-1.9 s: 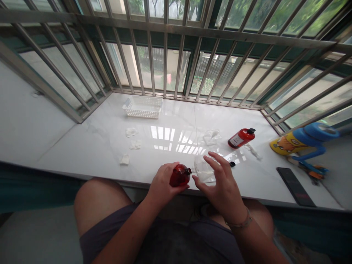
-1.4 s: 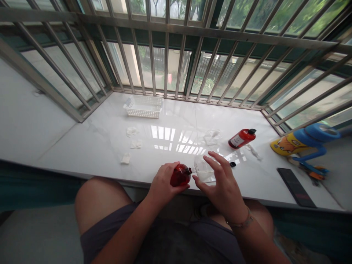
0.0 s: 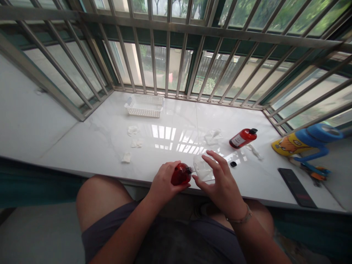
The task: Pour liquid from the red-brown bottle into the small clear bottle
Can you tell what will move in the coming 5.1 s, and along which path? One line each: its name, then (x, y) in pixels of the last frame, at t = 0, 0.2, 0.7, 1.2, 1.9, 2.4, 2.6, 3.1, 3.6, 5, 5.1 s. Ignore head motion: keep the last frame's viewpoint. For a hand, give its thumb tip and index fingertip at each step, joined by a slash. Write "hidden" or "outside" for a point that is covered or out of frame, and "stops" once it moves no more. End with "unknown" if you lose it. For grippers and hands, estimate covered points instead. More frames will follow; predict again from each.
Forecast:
red-brown bottle: (181, 175) (181, 174) (180, 173) (177, 173) (184, 126) (186, 122) stops
small clear square bottle: (203, 168) (205, 167) (204, 168) (216, 173) (220, 173) (218, 171) (218, 171) (218, 171) (218, 171) (233, 171) (234, 171)
crumpled white tissue: (133, 131) (133, 131) (133, 131) (133, 131) (133, 131) (133, 131) (133, 131) (133, 131) (132, 129) (184, 163) (188, 162)
left hand: (187, 184)/(181, 162) (188, 185)/(181, 162) (187, 184)/(180, 162) (183, 182)/(177, 162) (192, 128)/(182, 118) (194, 125)/(185, 115) (195, 130)/(183, 116) (158, 144)/(160, 141) (134, 128)/(130, 131) (185, 166)/(187, 165) (190, 167)/(193, 165)
right hand: (199, 174)/(203, 156) (198, 173)/(205, 154) (204, 172)/(210, 160) (219, 175)/(221, 167) (215, 176)/(227, 168) unknown

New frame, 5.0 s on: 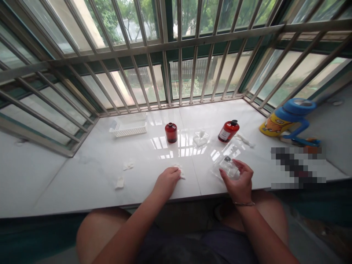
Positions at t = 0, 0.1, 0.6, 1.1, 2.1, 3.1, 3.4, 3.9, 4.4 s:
small clear square bottle: (226, 169) (227, 169) (232, 167) stops
crumpled white tissue: (180, 172) (184, 170) (214, 176) (212, 166) (157, 157) (195, 156) (152, 150) (195, 153) (212, 162)
left hand: (179, 176)/(182, 174) (184, 176)/(187, 173) (219, 195)/(218, 180) (220, 179)/(217, 167) (163, 167)/(161, 158) (199, 164)/(200, 156) (160, 156)/(158, 149) (201, 165)/(200, 155) (211, 171)/(215, 164)
right hand: (220, 170)/(238, 161) (221, 170)/(239, 161) (228, 169)/(245, 164) (230, 168)/(247, 164) (228, 169)/(245, 164) (229, 169)/(245, 165) (228, 170)/(245, 165) (230, 170)/(248, 166) (230, 171)/(248, 166)

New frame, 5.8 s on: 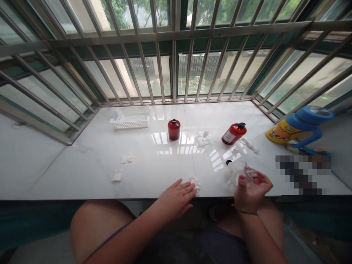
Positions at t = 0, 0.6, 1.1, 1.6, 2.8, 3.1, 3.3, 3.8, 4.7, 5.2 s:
small clear square bottle: (240, 175) (237, 175) (233, 172) (202, 177) (189, 177) stops
crumpled white tissue: (193, 185) (128, 166) (125, 156) (123, 145) stops
white pump top with tube: (252, 147) (252, 147) (252, 147) (252, 147) (252, 147) (252, 147) (252, 144) (247, 160) (196, 175) (194, 173)
left hand: (192, 206)/(198, 192) (134, 178)/(138, 168) (133, 153)/(133, 149) (164, 194)/(167, 194) (161, 195)/(161, 198) (164, 199)/(166, 201) (165, 202)/(167, 204) (179, 191)/(179, 179) (192, 183)/(190, 164) (192, 183)/(190, 164)
right hand: (239, 176)/(256, 174) (235, 176)/(254, 174) (226, 174)/(245, 169) (197, 184)/(207, 163) (232, 159)/(237, 154) (249, 147)/(254, 143) (248, 146)/(251, 144) (242, 162)/(244, 157) (199, 178)/(194, 171) (197, 180)/(205, 161)

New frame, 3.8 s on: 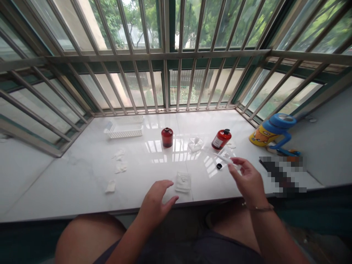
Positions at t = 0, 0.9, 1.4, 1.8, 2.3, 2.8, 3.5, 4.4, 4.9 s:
small clear square bottle: (183, 183) (184, 183) (183, 182) (185, 184) (185, 184) (185, 184) (184, 183) (216, 163) (233, 155)
white pump top with tube: (231, 162) (188, 178) (186, 176) (185, 179) (185, 179) (185, 179) (185, 177) (223, 157) (237, 151)
left hand: (174, 196)/(174, 184) (186, 188)/(184, 170) (186, 188)/(184, 170) (187, 190)/(183, 170) (187, 190)/(183, 170) (186, 189)/(183, 170) (185, 189)/(183, 170) (176, 192)/(172, 178) (164, 177)/(164, 171)
right hand: (229, 165)/(231, 160) (192, 182)/(187, 175) (190, 184)/(196, 166) (186, 189)/(197, 168) (186, 190)/(198, 170) (185, 187)/(196, 168) (185, 181)/(189, 170) (217, 158)/(230, 157) (236, 153)/(248, 151)

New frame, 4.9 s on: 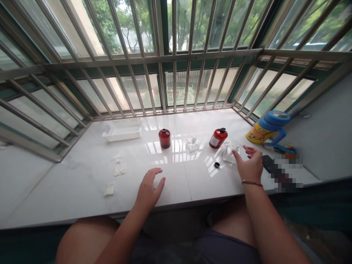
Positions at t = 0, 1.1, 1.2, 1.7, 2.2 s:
red-brown bottle: (164, 139) (171, 151) (175, 163) (179, 190) (178, 191)
small black cap: (217, 165) (205, 172) (199, 174) (184, 186) (179, 188)
left hand: (162, 178)/(162, 172) (180, 156)/(171, 145) (184, 170)/(175, 155) (183, 198)/(178, 179) (185, 198)/(177, 181)
right hand: (232, 152)/(245, 149) (204, 176)/(210, 166) (198, 178)/(205, 166) (184, 191)/(186, 176) (182, 194)/(188, 179)

